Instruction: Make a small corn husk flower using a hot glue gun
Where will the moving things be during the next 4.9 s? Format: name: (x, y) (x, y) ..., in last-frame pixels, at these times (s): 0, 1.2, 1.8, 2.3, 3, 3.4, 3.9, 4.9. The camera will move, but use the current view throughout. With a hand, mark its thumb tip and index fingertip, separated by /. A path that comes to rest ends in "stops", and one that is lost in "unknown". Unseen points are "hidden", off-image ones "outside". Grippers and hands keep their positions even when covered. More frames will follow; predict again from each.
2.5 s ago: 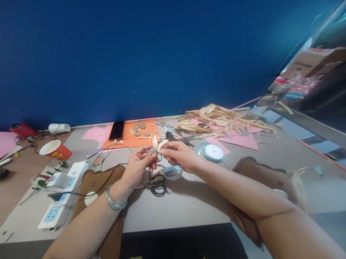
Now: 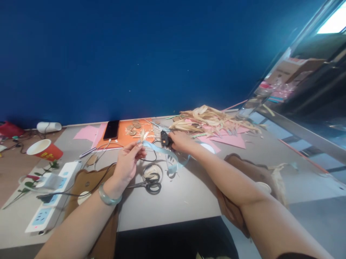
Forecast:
black hot glue gun: (166, 140) (169, 133) (157, 142) (155, 143) (152, 146) (151, 148) (150, 149) (149, 149)
light blue ribbon: (171, 156) (155, 162) (154, 167) (154, 168) (153, 168) stops
right hand: (174, 142)/(171, 137) (171, 142)/(176, 150) (162, 149)/(169, 154) (162, 150)/(169, 155) (161, 152)/(165, 152) (161, 153)/(165, 153) stops

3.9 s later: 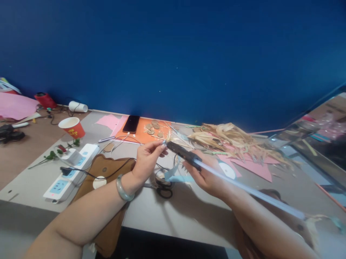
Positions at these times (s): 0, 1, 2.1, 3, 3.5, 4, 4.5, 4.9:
small corn husk flower: (168, 138) (168, 138) (166, 137) (175, 144) (177, 147) stops
black hot glue gun: (184, 155) (185, 155) (213, 127) (196, 144) stops
light blue ribbon: (171, 173) (171, 173) (171, 171) (179, 177) (183, 178) (182, 178) stops
left hand: (167, 144)/(167, 143) (166, 144)/(166, 143) (164, 142)/(163, 143) (170, 150)/(170, 151) (175, 153)/(172, 154) stops
right hand: (185, 161)/(188, 163) (186, 163)/(187, 163) (207, 133)/(207, 131) (185, 145)/(180, 146) (176, 154)/(173, 155) (176, 154)/(174, 156) (175, 155)/(173, 156) (176, 154)/(175, 158)

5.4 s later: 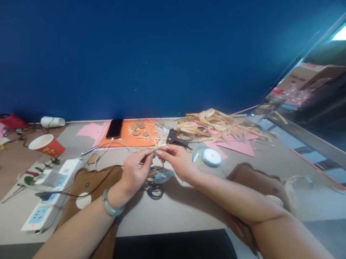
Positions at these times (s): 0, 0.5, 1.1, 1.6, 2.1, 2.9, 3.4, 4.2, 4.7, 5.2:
left hand: (152, 156)/(155, 150) (154, 163)/(157, 154) (156, 165)/(158, 156) (157, 167)/(160, 158) (158, 155)/(154, 156) (154, 154)/(154, 153) (152, 156)/(153, 153) (153, 156)/(152, 153) (152, 155)/(153, 153) (153, 160)/(155, 158)
right hand: (157, 152)/(157, 156) (157, 153)/(160, 158) (158, 152)/(162, 158) (160, 150)/(165, 157) (157, 154)/(161, 157) (156, 154)/(158, 158) (157, 155)/(157, 159) (156, 155)/(157, 159) (158, 155)/(158, 160) (157, 156)/(160, 163)

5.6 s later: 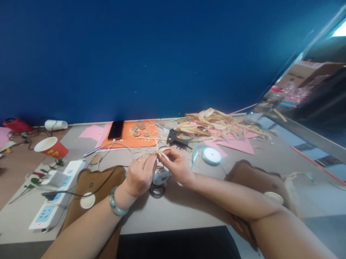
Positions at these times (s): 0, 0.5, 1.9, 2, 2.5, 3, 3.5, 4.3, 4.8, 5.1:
left hand: (155, 161)/(158, 155) (156, 162)/(161, 152) (156, 169)/(161, 154) (155, 167)/(161, 154) (156, 157)/(155, 156) (158, 159)/(154, 157) (158, 159)/(155, 160) (159, 154)/(154, 157) stops

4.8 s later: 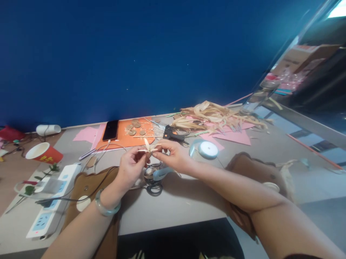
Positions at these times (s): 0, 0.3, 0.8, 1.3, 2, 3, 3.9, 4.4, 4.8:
left hand: (153, 153)/(149, 152) (154, 154)/(150, 153) (155, 154)/(150, 153) (154, 153)/(149, 153) (152, 156)/(149, 157) (154, 157)/(151, 157) (153, 155)/(151, 156) (152, 157)/(151, 157) (154, 157)/(151, 159)
right hand: (154, 153)/(154, 155) (154, 154)/(151, 154) (154, 154)/(152, 158) (154, 155)/(152, 158) (154, 156)/(154, 157) (154, 156)/(156, 158) (155, 157)/(155, 160) (154, 155)/(156, 156) (155, 161)/(156, 159)

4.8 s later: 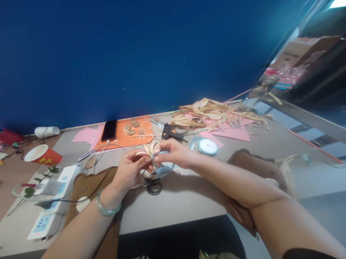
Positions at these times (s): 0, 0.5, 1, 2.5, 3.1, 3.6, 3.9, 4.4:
small corn husk flower: (150, 151) (151, 151) (152, 152) (145, 147) (146, 147) (149, 148) stops

